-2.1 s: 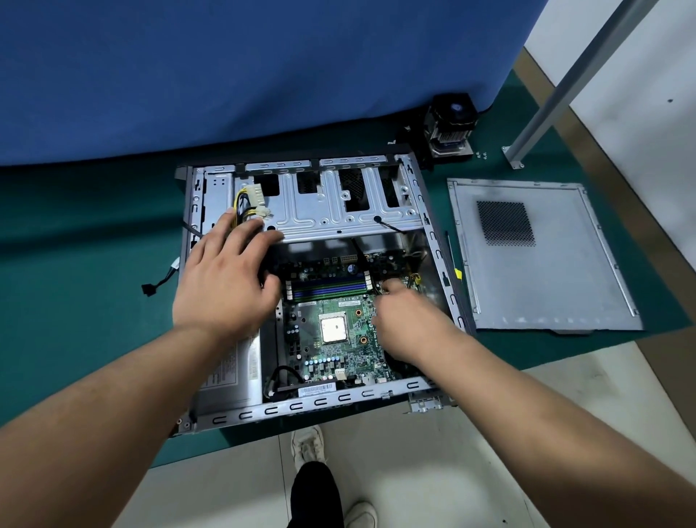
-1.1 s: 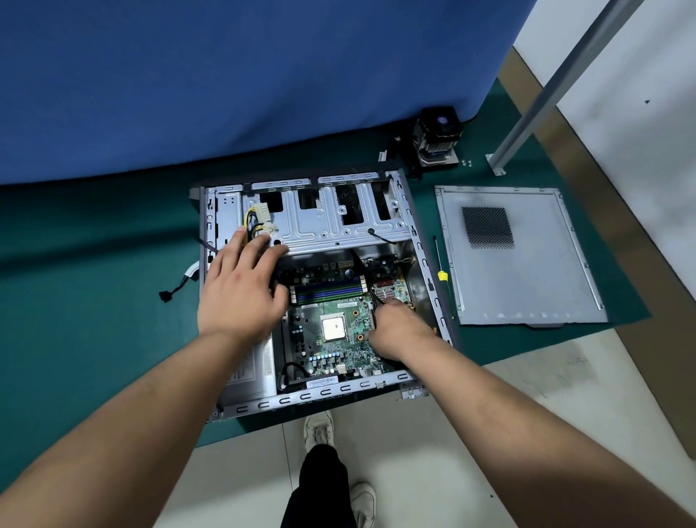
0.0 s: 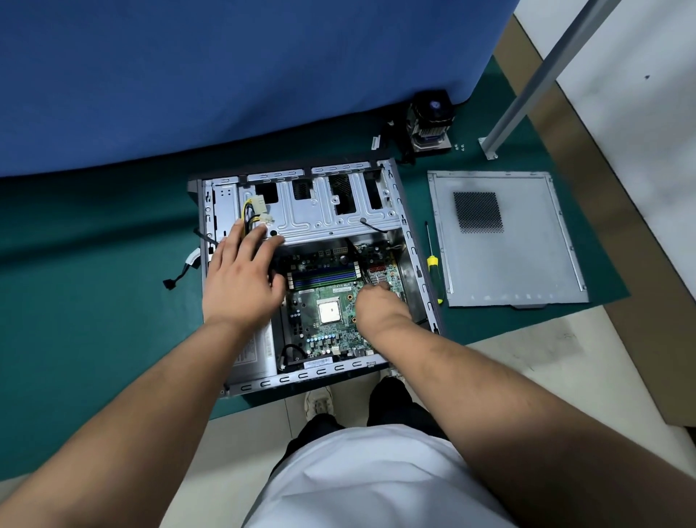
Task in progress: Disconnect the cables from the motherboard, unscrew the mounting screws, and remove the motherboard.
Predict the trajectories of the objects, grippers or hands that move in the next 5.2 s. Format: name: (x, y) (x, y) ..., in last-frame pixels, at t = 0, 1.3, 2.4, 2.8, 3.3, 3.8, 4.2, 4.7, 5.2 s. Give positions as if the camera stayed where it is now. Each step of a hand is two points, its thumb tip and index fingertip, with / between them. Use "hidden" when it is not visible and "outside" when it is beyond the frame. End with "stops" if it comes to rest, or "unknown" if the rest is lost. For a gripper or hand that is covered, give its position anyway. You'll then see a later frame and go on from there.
black cable with orange connector: (365, 278) hidden (368, 289) (368, 279) (360, 274) (359, 303) (359, 328) (330, 313) (342, 295)
black cable with yellow connector: hidden hidden (351, 306) (350, 306) (348, 296) (340, 285) (340, 286) (346, 292) hidden
left hand: (274, 272)/(275, 236) (309, 285)/(328, 272) (330, 312)/(343, 293) (333, 313)/(342, 294) (323, 298)/(336, 288) (334, 288)/(342, 282) (340, 292)/(351, 287) (329, 267)/(335, 277) (350, 272)/(347, 279)
right hand: (383, 314)/(378, 290) (348, 303)/(338, 297) (379, 309)/(375, 313) (378, 291)/(373, 289) (369, 287)/(363, 280) (346, 303)/(341, 298) (340, 277)/(349, 283) (360, 292)/(357, 295) (343, 285)/(346, 293)

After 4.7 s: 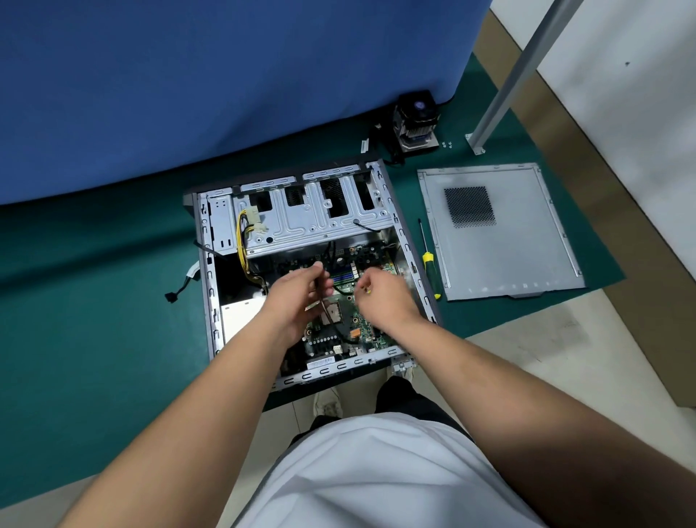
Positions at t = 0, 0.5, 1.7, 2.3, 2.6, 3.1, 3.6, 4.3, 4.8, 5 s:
black cable with orange connector: (329, 314) (340, 295) (375, 219) (390, 195) (382, 193) (379, 195) (380, 194) (382, 197) (377, 188) (377, 188)
black cable with yellow connector: (344, 292) hidden (370, 279) (370, 279) (370, 279) (370, 279) (370, 279) (370, 279) (370, 279) (355, 279)
left hand: (326, 268)/(332, 278) (347, 272)/(344, 279) (361, 201)/(373, 209) (322, 229)/(321, 210) (320, 231)/(317, 211) (373, 235)/(371, 219) (381, 232)/(379, 222) (381, 231)/(379, 217) (316, 263)/(318, 224) (318, 274)/(317, 222)
right hand: (357, 291)/(355, 294) (340, 285)/(343, 293) (374, 247)/(370, 246) (401, 210)/(392, 186) (395, 195)/(385, 192) (385, 186)/(381, 180) (386, 199)/(386, 199) (389, 209)/(394, 199) (369, 252)/(363, 242) (361, 309)/(356, 296)

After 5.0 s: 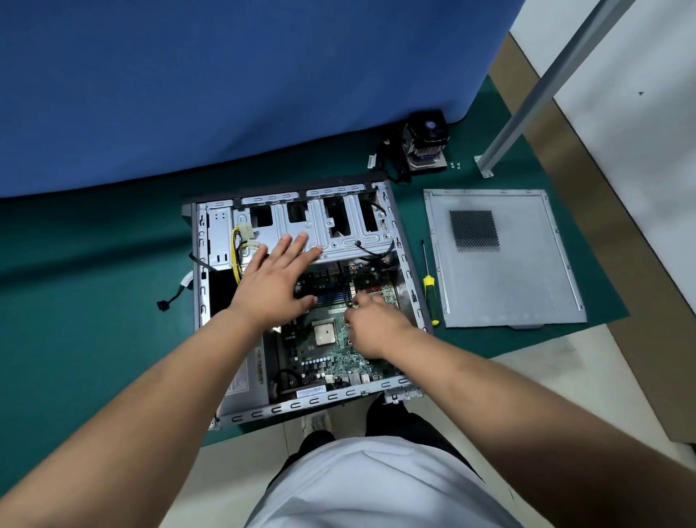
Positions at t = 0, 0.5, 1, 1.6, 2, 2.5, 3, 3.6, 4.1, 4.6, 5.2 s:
black cable with yellow connector: (352, 305) (352, 280) (346, 230) (335, 223) (339, 225) (338, 221) (342, 228) (331, 225) (334, 232) (336, 244) (336, 246)
left hand: (315, 295)/(317, 242) (317, 286)/(323, 248) (348, 251)/(340, 247) (337, 227)/(336, 239) (327, 224)/(334, 232) (318, 215)/(324, 217) (334, 215)/(330, 215) (332, 206)/(320, 207) (322, 232)/(318, 232) (302, 246)/(329, 213) (292, 249)/(330, 211)
right hand: (357, 334)/(353, 319) (365, 306)/(352, 284) (352, 240)/(356, 228) (336, 250)/(337, 249) (335, 236)/(339, 244) (334, 233)/(339, 239) (345, 239)/(339, 233) (341, 243)/(336, 247) (340, 242)/(340, 231) (367, 237)/(375, 214) (364, 237)/(372, 214)

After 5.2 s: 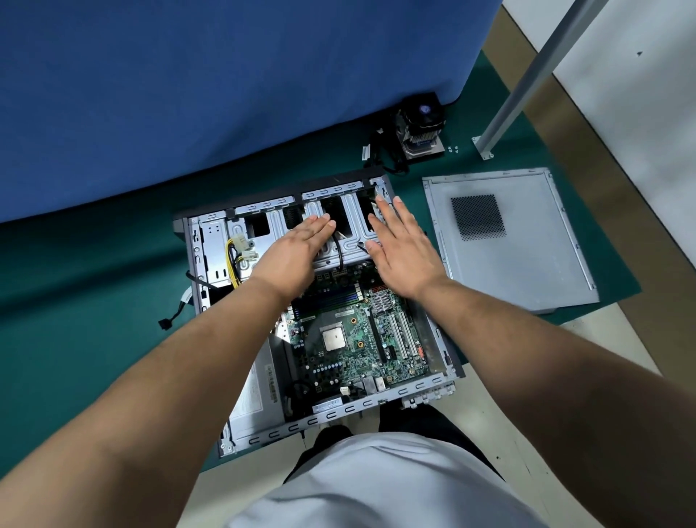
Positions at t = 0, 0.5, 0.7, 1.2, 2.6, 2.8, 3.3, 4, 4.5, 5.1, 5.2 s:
green and yellow screwdriver: hidden hidden hidden hidden (441, 245) (421, 234) (352, 283) (302, 312) (284, 316) (277, 320) (277, 320)
left hand: (293, 257)/(330, 214) (293, 302)/(309, 262) (273, 311)/(291, 263) (262, 291)/(304, 237) (331, 259)/(324, 222) (336, 258)/(327, 209) (308, 316)/(308, 308) (242, 317)/(237, 278) (242, 322)/(237, 277) stops
right hand: (368, 239)/(373, 213) (390, 294)/(389, 246) (413, 295)/(418, 242) (417, 290)/(413, 252) (438, 273)/(432, 260) (427, 261)/(421, 257) (367, 258)/(375, 244) (304, 303)/(300, 283) (289, 312)/(284, 296) (279, 321)/(275, 303) (273, 317)/(278, 297)

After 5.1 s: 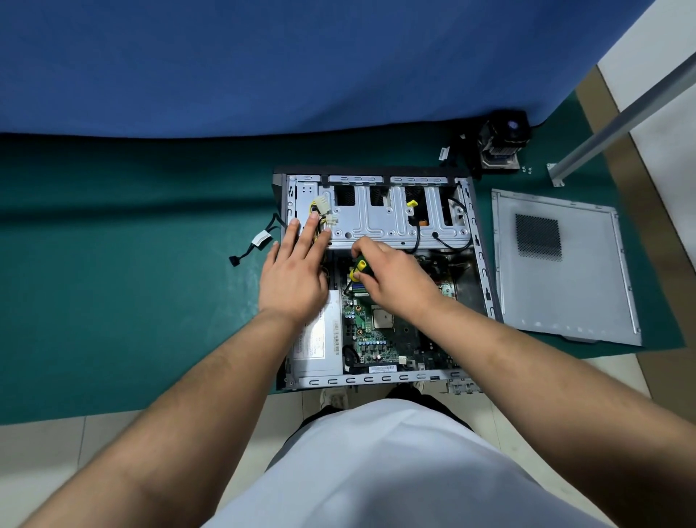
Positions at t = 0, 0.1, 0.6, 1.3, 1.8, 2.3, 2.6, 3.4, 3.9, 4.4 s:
right hand: (356, 274)/(357, 256) (352, 269)/(360, 252) (352, 274)/(348, 256) (346, 260)/(353, 242) (346, 262)/(357, 243) (344, 260)/(351, 247) (349, 259)/(358, 246) (353, 262)/(359, 246) (354, 270)/(358, 247) (358, 277)/(350, 252)

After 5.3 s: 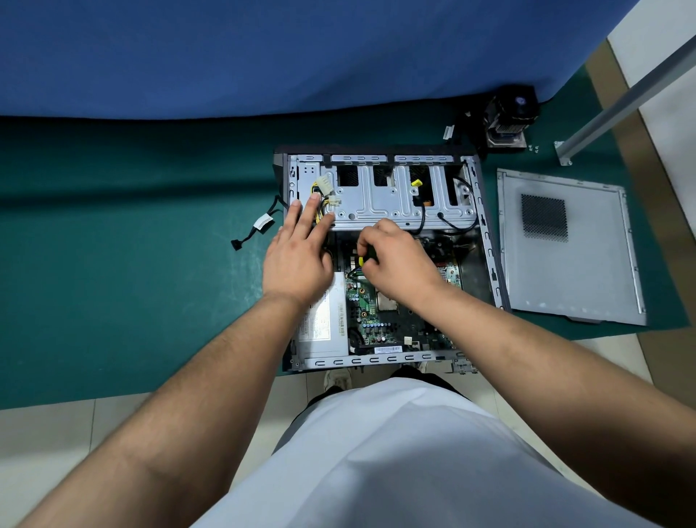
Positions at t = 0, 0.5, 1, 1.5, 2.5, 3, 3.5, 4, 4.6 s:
green and yellow screwdriver: (363, 260) (371, 260) (424, 255) (460, 254) (543, 228) (499, 238) (485, 257) (525, 203) (478, 164)
small metal screw: hidden hidden (375, 268) (386, 255) (422, 250) (465, 238) hidden hidden hidden
left hand: (321, 255)/(328, 215) (322, 254)/(328, 215) (325, 248)/(332, 213) (381, 240)/(398, 245) (425, 250)/(427, 251) (466, 234)/(470, 245) (471, 238)/(482, 250) (410, 183)/(405, 159) (398, 181)/(396, 155)
right hand: (372, 263)/(363, 256) (382, 262)/(375, 255) (443, 253)/(446, 244) (489, 260)/(496, 249) (563, 192)/(570, 201) (470, 243)/(477, 240) (482, 261)/(480, 247) (507, 209)/(508, 214) (472, 175)/(472, 175)

